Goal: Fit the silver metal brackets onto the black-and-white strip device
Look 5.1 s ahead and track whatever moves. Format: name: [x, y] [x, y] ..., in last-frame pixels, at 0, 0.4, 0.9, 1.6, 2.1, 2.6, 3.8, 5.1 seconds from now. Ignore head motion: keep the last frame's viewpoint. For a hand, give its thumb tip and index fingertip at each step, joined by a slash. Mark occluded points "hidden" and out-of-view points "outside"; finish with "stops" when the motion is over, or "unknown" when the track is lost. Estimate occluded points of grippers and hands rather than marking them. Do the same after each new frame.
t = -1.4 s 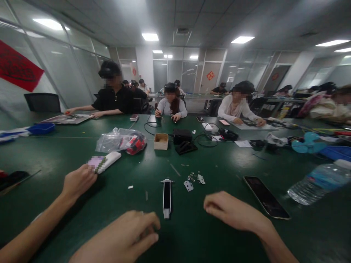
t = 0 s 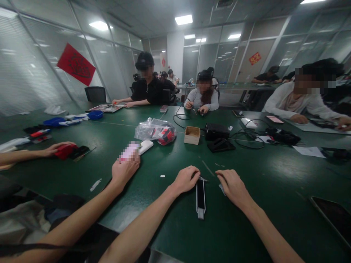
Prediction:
right hand: [219, 176]/[214, 174] [220, 176]/[216, 173] [229, 177]/[227, 172] [230, 179]/[230, 177] [231, 180]/[231, 181] [231, 177]/[234, 179] [231, 177]/[229, 174] [231, 175]/[228, 173]

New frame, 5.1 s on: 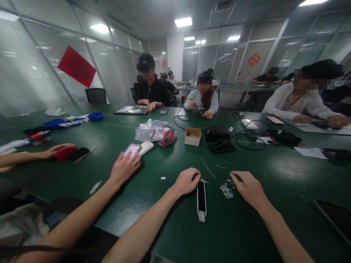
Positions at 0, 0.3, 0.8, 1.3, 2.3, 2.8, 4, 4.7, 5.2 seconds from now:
left hand: [200, 175]/[201, 178] [199, 175]/[201, 177] [200, 175]/[201, 177] [199, 175]/[201, 178] [199, 175]/[201, 178] [200, 175]/[201, 178] [204, 183]/[206, 180] stops
right hand: [233, 177]/[230, 175] [233, 177]/[229, 175] [232, 177]/[229, 175] [232, 177]/[229, 175] [232, 177]/[229, 176] [232, 177]/[229, 176] [207, 182]/[206, 182] stops

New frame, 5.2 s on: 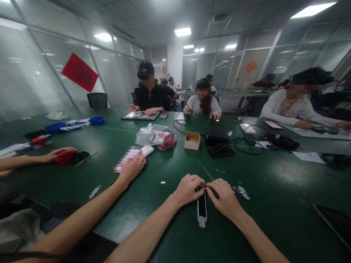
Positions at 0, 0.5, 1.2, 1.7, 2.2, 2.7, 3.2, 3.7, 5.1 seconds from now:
left hand: [204, 188]/[204, 186] [205, 188]/[204, 186] [205, 189]/[204, 186] [199, 185]/[196, 183] [194, 188]/[194, 185] [192, 187]/[192, 185] [192, 185]/[194, 185] [194, 185]/[196, 186] unknown
right hand: [209, 188]/[206, 188] [209, 189]/[206, 188] [209, 190]/[205, 189] [212, 189]/[206, 186] [210, 188]/[207, 187] [210, 188]/[207, 188] [210, 188]/[207, 188] [211, 188]/[207, 188] [240, 182]/[237, 183]

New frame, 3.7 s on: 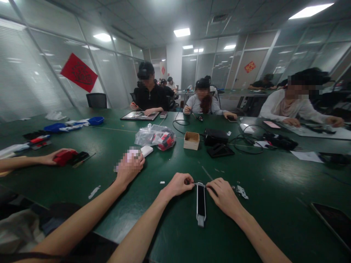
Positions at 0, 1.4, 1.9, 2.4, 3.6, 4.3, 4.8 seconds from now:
right hand: [210, 188]/[206, 187] [238, 182]/[235, 182] [234, 187]/[231, 187] [234, 188]/[235, 192] [208, 187]/[206, 187] [208, 188]/[202, 186] [211, 185]/[207, 181]

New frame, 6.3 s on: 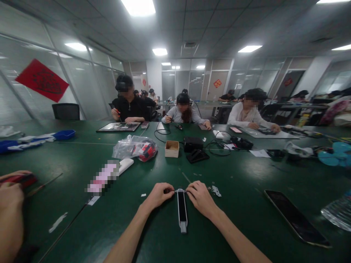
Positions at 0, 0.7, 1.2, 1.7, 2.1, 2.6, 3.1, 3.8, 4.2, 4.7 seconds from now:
left hand: [173, 193]/[175, 193] [176, 192]/[177, 193] [100, 192]/[109, 187] unknown

